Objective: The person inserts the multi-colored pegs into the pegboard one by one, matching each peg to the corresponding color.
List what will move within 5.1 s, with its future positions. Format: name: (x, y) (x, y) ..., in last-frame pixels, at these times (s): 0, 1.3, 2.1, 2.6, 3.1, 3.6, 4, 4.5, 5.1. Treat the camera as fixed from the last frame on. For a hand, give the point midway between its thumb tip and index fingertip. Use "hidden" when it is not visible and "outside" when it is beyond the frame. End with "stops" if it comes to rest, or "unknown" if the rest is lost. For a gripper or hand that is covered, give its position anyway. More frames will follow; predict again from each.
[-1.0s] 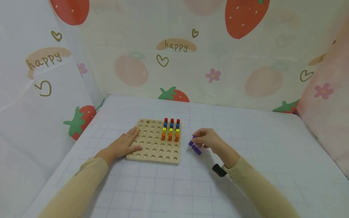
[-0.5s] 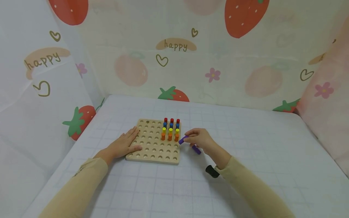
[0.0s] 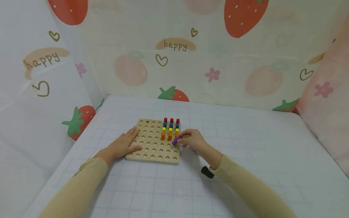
purple peg: (177, 140) (166, 142) (163, 141) stops
right hand: (175, 137) (166, 139) (161, 137) (161, 138) (169, 135) (187, 133) (192, 137) (193, 138) (194, 141)

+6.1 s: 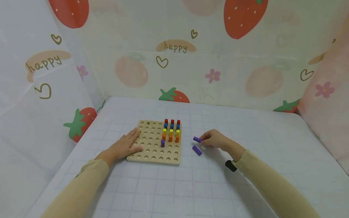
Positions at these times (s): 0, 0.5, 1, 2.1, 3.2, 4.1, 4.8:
purple peg: (198, 140) (195, 139) (188, 139) (172, 147) (171, 141) (172, 145) (170, 144)
right hand: (196, 140) (195, 138) (188, 137) (172, 140) (172, 143) (170, 141) (169, 139)

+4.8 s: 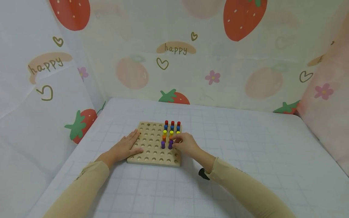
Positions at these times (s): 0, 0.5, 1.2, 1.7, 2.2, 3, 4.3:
purple peg: (197, 151) (197, 151) (197, 151) (197, 151) (197, 150) (194, 144) (180, 146)
right hand: (169, 140) (172, 140) (194, 142) (194, 147) (194, 150) (192, 144) (178, 141)

